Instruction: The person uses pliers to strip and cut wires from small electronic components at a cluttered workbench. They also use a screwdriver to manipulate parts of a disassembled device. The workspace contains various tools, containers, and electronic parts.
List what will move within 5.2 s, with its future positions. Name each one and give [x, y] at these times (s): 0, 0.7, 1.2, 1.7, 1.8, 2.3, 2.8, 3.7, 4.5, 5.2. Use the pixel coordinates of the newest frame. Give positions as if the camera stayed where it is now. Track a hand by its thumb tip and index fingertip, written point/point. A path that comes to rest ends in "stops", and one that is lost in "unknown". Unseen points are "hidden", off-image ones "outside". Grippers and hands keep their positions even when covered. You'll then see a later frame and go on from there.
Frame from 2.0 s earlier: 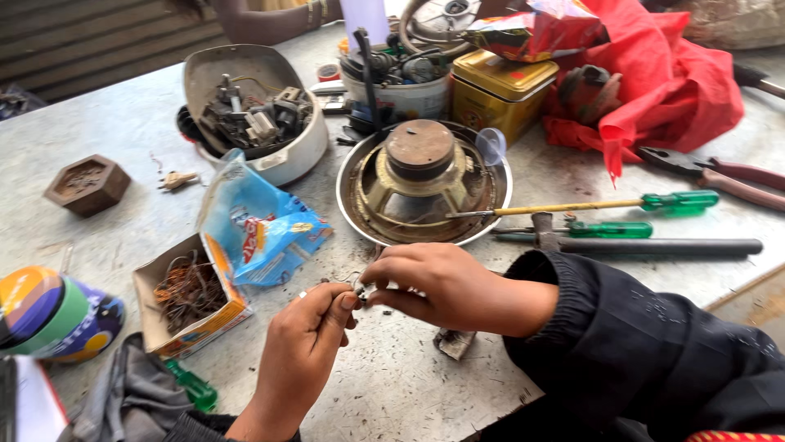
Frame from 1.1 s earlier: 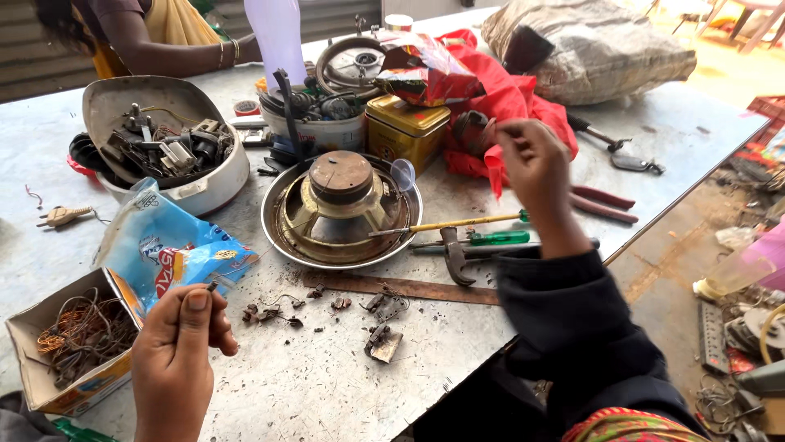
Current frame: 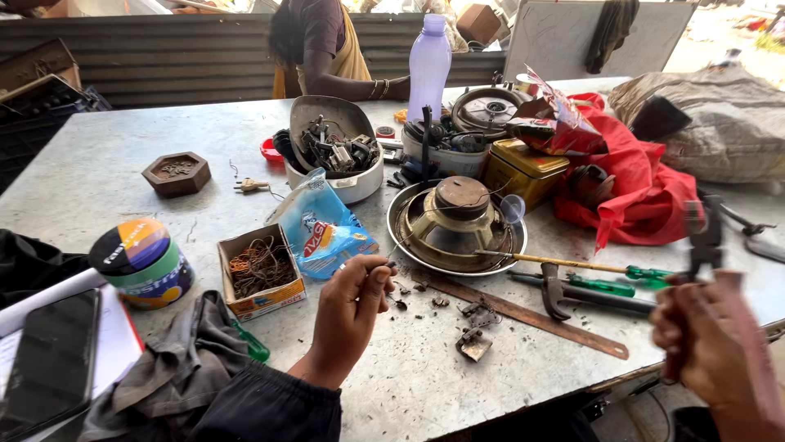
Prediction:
pink-handled pliers: [711, 295] [475, 376] [463, 371] [465, 367] [466, 367] [475, 358] [484, 365] [475, 346] [489, 352] [606, 212]
small component with thin copper wire: [390, 264] [419, 291] [416, 290] [415, 285] [416, 285] [417, 285] [373, 255] [414, 286] [382, 263] [381, 257]
left hand: [386, 275]/[391, 272] [417, 304]/[411, 294] [417, 302]/[407, 289] [415, 293]/[408, 308] [414, 293]/[414, 313] [410, 289]/[423, 306] [357, 259]/[380, 274] [399, 283]/[413, 311] [366, 263]/[383, 286] [371, 264]/[379, 252]
right hand: [691, 290]/[673, 287] [455, 373]/[441, 360] [468, 359]/[437, 361] [458, 392]/[440, 350] [458, 391]/[443, 347] [463, 388]/[467, 322] [495, 382]/[474, 342] [475, 346]/[442, 346] [512, 323]/[469, 379] [622, 195]/[609, 204]

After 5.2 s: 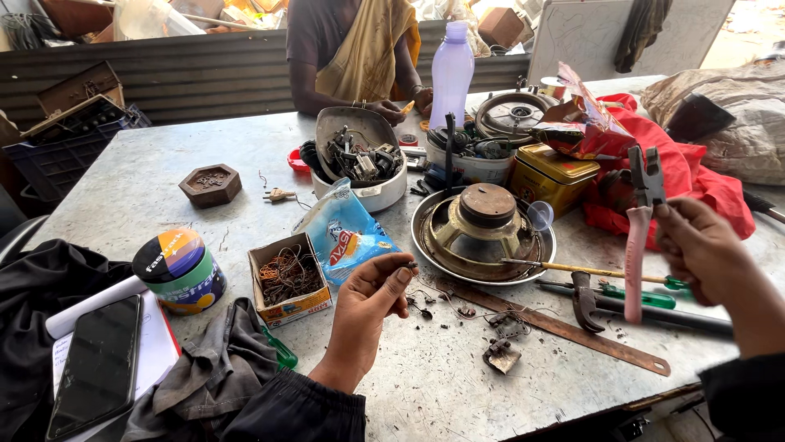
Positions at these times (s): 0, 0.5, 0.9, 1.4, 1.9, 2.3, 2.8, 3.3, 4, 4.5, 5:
pink-handled pliers: [648, 223] [617, 239] [634, 230] stops
small component with thin copper wire: [412, 266] [422, 275] [433, 284] [432, 285] [439, 293] [436, 294] [437, 295] [437, 294] [432, 293] [426, 287] [440, 289]
left hand: [402, 274]/[410, 261] [415, 282]/[417, 271] [427, 292]/[426, 280] [425, 294]/[427, 288] [434, 305]/[429, 286] [431, 300]/[430, 286] [433, 302]/[429, 288] [433, 302]/[428, 290] [428, 301]/[423, 289] [423, 299]/[419, 285] [435, 302]/[431, 284]
right hand: [665, 205]/[650, 215] [602, 227]/[602, 212] [501, 245]/[491, 232] [445, 296]/[437, 278] [441, 297]/[441, 277] [446, 305]/[441, 282] [445, 300]/[446, 284] [447, 298]/[443, 285] [447, 295]/[440, 283] [443, 297]/[425, 289] [456, 296]/[453, 281]

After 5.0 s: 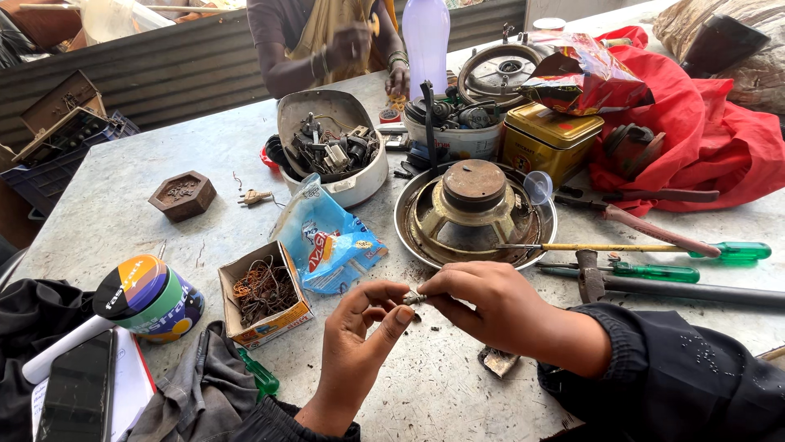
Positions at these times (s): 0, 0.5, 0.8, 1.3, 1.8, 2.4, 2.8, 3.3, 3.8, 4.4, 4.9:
pink-handled pliers: [630, 214] [630, 214] [630, 214] [630, 214] [630, 214] [630, 214] [630, 214] [630, 214] [630, 214] [591, 234] [385, 321]
small component with thin copper wire: [413, 298] [416, 301] [419, 303] [419, 302] [422, 308] [419, 304] [410, 296] [278, 270] [315, 264] [323, 267] [325, 271]
left hand: [408, 314]/[406, 292] [404, 313]/[412, 301] [403, 312]/[418, 308] [412, 311]/[416, 299] [422, 320]/[417, 304] [413, 317]/[414, 293] [401, 308]/[405, 291] [268, 280]/[283, 267] [311, 280]/[309, 252] [316, 281]/[315, 261] [316, 286]/[321, 268]
right hand: [432, 305]/[426, 289] [433, 307]/[424, 289] [436, 304]/[425, 287] [436, 308]/[424, 290] [438, 332]/[429, 308] [439, 323]/[432, 315] [426, 317]/[420, 298] [524, 197]/[527, 178] [643, 206]/[630, 180] [646, 201]/[639, 178] [684, 159]/[691, 132]

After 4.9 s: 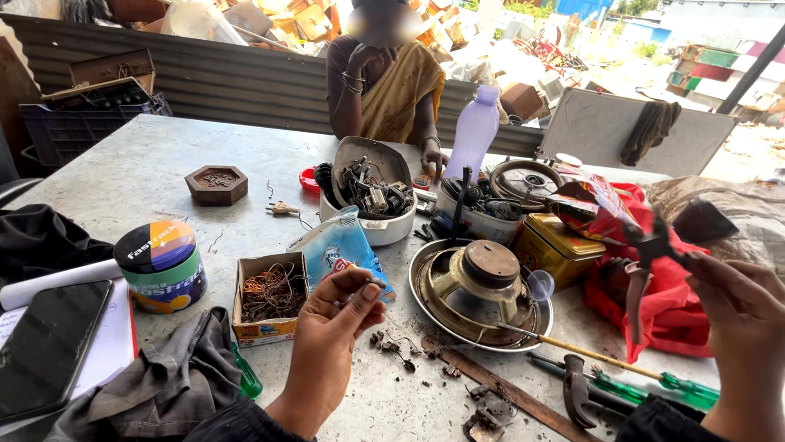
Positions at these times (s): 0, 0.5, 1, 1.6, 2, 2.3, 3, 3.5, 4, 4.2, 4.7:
pink-handled pliers: [662, 270] [489, 344] [459, 367] [402, 349] [395, 352] [415, 357] [440, 360] [455, 352] [457, 347] [464, 355] [471, 352]
small component with thin copper wire: [377, 282] [405, 298] [404, 300] [402, 303] [408, 309] [410, 310] [412, 302] [419, 301] [414, 300] [415, 301] [407, 296]
left hand: [367, 293]/[371, 279] [395, 306]/[397, 290] [390, 300]/[396, 294] [393, 300]/[395, 298] [401, 310]/[398, 304] [406, 314]/[401, 309] [406, 307]/[406, 304] [416, 317]/[414, 306] [407, 312]/[409, 300] [412, 317]/[411, 294] [400, 307]/[400, 295]
right hand: [688, 281]/[698, 262] [485, 337]/[466, 318] [477, 354]/[444, 363] [530, 353]/[441, 377] [533, 370]/[444, 398] [509, 401]/[441, 412] [480, 412]/[457, 371] [471, 409]/[451, 366] [495, 401]/[469, 394] [479, 416]/[454, 385] [479, 387]/[445, 373]

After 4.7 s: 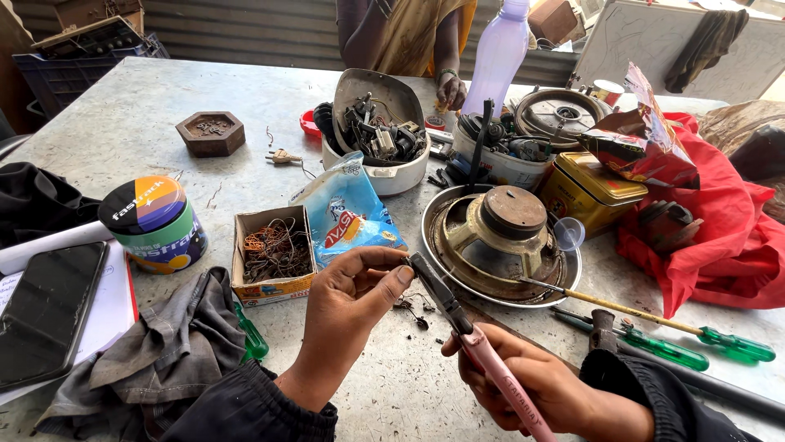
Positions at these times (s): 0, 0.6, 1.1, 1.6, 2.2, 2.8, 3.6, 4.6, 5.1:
pink-handled pliers: [481, 349] [490, 344] [485, 349] [485, 345] [486, 352] [482, 351] [482, 350] [478, 394] [479, 354]
small component with thin copper wire: [411, 264] [404, 261] [406, 261] [407, 257] [406, 264] [402, 263] [400, 263] [384, 261] [397, 265]
left hand: [403, 276]/[404, 261] [395, 268]/[404, 251] [396, 269]/[406, 253] [418, 292]/[406, 248] [408, 285]/[406, 246] [406, 280]/[399, 247] [401, 281]/[399, 248] [377, 277]/[381, 255] [393, 277]/[398, 244]
right hand: [488, 362]/[452, 344] [489, 353]/[459, 337] [511, 336]/[454, 344] [512, 369]/[458, 352] [513, 370]/[462, 360] [504, 377]/[454, 344] [494, 345]/[453, 356] [496, 437]/[461, 369] [507, 371]/[468, 328]

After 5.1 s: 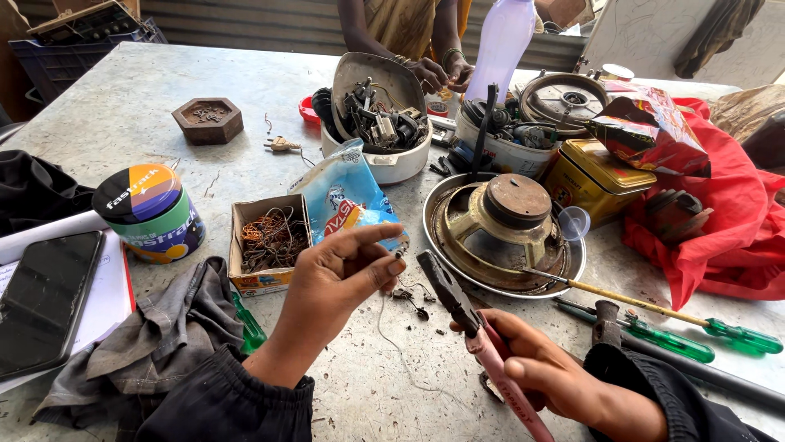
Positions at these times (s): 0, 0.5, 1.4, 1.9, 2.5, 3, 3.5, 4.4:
pink-handled pliers: [483, 344] [481, 343] [477, 354] [487, 358] [490, 352] [485, 348] [484, 357] [484, 367]
small component with thin copper wire: [399, 254] [404, 257] [410, 264] [420, 271] [419, 269] [411, 266] [411, 268] [418, 278]
left hand: [394, 267]/[400, 232] [401, 273]/[407, 231] [401, 277]/[407, 249] [415, 288]/[416, 263] [413, 285]/[418, 262] [409, 282]/[405, 260] [411, 283]/[406, 263] [415, 290]/[412, 273]
right hand: [511, 362]/[472, 318] [489, 371]/[476, 310] [487, 382]/[472, 315] [488, 412]/[466, 320] [484, 392]/[449, 354] [529, 395]/[452, 334] [513, 377]/[453, 331] [504, 403]/[441, 344]

